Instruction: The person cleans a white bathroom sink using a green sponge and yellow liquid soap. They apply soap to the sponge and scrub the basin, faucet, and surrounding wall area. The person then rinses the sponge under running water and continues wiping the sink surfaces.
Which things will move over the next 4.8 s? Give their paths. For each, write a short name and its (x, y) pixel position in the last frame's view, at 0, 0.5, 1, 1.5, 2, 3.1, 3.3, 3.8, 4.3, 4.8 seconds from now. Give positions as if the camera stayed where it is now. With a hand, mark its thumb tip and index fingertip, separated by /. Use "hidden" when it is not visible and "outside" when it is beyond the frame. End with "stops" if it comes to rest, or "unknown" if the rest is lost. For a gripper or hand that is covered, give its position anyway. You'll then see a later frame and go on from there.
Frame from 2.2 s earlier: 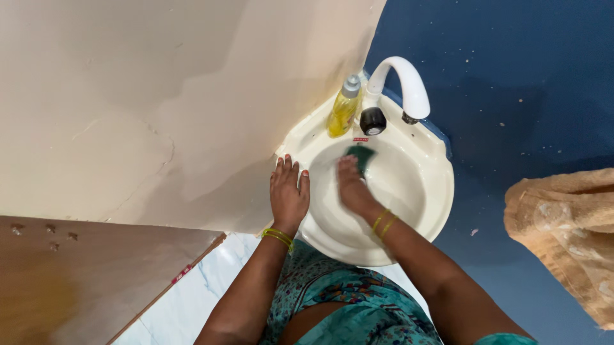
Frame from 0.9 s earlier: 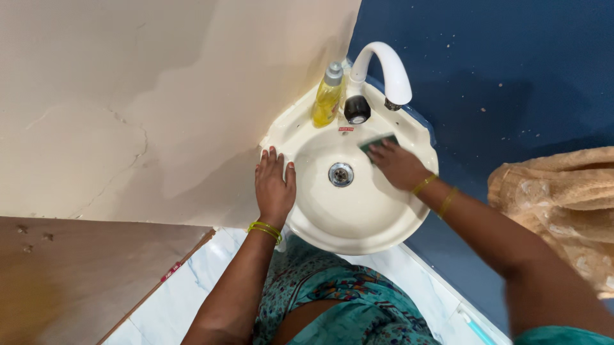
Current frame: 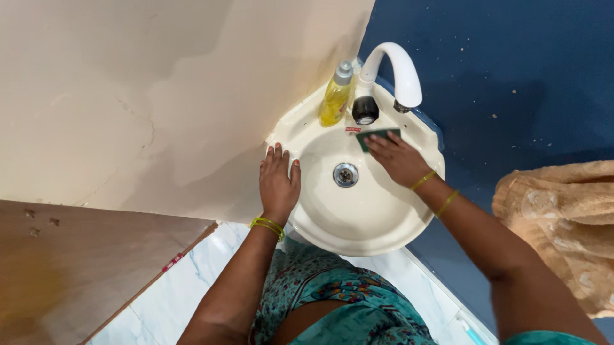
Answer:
green scrub sponge: (378, 140) (385, 159) (381, 160) (388, 181) (387, 174) (392, 192) (309, 201) (310, 196) (359, 164) (310, 179)
right hand: (384, 163)/(372, 151) (389, 173)/(380, 164) (387, 168)/(372, 155) (394, 193)/(384, 179) (400, 191)/(388, 181) (389, 218)/(388, 207) (319, 223)/(311, 204) (324, 221)/(310, 199) (331, 194)/(319, 173) (321, 199)/(310, 175)

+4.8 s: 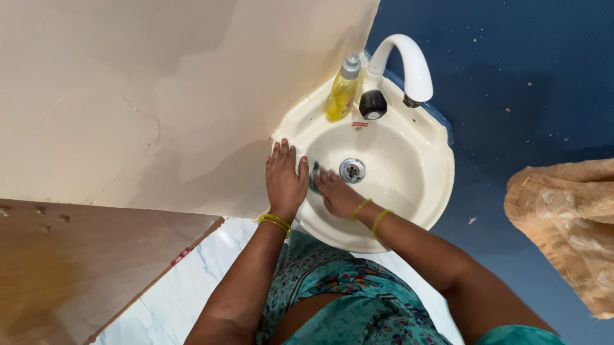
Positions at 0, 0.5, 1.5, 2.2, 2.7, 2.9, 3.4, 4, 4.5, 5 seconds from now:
green scrub sponge: (316, 177) (318, 164) (363, 161) (369, 173) (376, 185) (326, 213) (313, 197) (309, 195) (304, 195) (308, 189)
right hand: (327, 197)/(315, 173) (323, 186)/(317, 164) (355, 171)/(359, 165) (368, 188)/(364, 169) (374, 200)/(382, 192) (327, 222)/(345, 222) (316, 222)/(313, 196) (306, 219)/(305, 186) (306, 220)/(304, 190) (314, 215)/(310, 197)

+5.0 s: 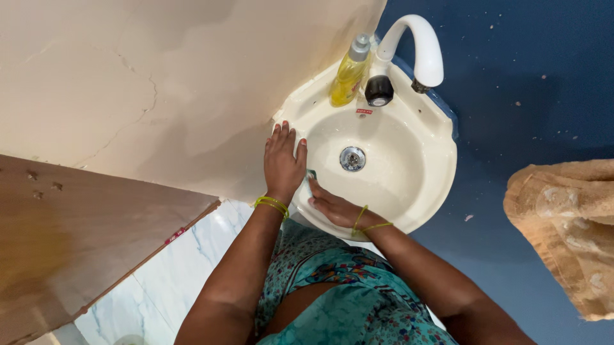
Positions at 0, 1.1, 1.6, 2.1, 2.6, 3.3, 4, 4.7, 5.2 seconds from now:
green scrub sponge: (312, 177) (343, 180) (355, 196) (377, 201) (372, 205) (351, 121) (338, 120) (321, 179) (326, 160)
right hand: (316, 204)/(313, 185) (360, 200)/(343, 181) (351, 219)/(350, 206) (374, 217)/(368, 213) (372, 219)/(370, 214) (368, 135)/(349, 125) (358, 142)/(338, 128) (330, 193)/(315, 176) (330, 186)/(316, 163)

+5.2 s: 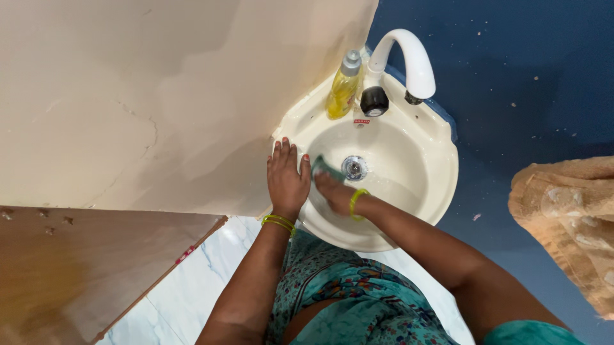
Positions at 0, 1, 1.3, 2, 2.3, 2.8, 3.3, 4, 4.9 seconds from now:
green scrub sponge: (326, 172) (368, 217) (321, 199) (376, 213) (311, 192) (343, 204) (385, 169) (314, 185) (353, 207)
right hand: (331, 197)/(316, 175) (371, 227)/(375, 226) (328, 221)/(324, 198) (374, 235)/(370, 214) (305, 218)/(310, 188) (349, 233)/(340, 215) (391, 192)/(384, 168) (319, 213)/(314, 190) (360, 225)/(352, 209)

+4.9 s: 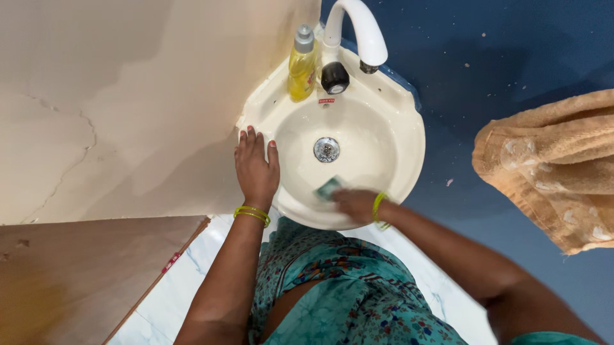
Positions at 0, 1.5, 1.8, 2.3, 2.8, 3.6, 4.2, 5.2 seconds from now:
green scrub sponge: (330, 191) (365, 148) (329, 173) (334, 160) (309, 147) (295, 138) (322, 201) (373, 188)
yellow liquid soap bottle: (302, 67) (302, 67) (302, 67) (302, 67) (302, 67) (302, 67) (302, 67) (286, 61)
right hand: (339, 207)/(330, 193) (366, 173)/(360, 151) (338, 194)/(318, 177) (338, 182)/(327, 161) (307, 164)/(297, 139) (298, 163)/(288, 141) (326, 218)/(319, 205) (376, 203)/(387, 178)

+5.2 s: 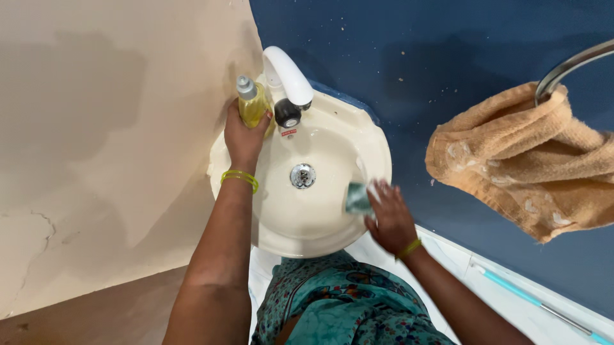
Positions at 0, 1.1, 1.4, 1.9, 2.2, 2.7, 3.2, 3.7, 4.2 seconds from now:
green scrub sponge: (361, 198) (334, 174) (328, 171) (321, 224) (285, 223) (261, 208) (283, 213) (261, 201) (228, 181)
yellow liquid soap bottle: (253, 104) (212, 163) (210, 170) (202, 188) (198, 192) (193, 211) (200, 213) (196, 222) (195, 225)
left hand: (271, 112)/(245, 98) (225, 164)/(203, 152) (224, 168)/(202, 158) (216, 189)/(192, 178) (214, 193)/(190, 181) (209, 209)/(187, 200) (217, 211)/(198, 203) (212, 220)/(191, 213) (213, 224)/(194, 215)
right hand: (366, 212)/(371, 186) (345, 189)/(338, 162) (339, 184)/(329, 160) (329, 236)/(315, 220) (303, 235)/(288, 220) (272, 220)/(262, 203) (295, 219)/(284, 207) (277, 214)/(262, 195) (232, 206)/(229, 175)

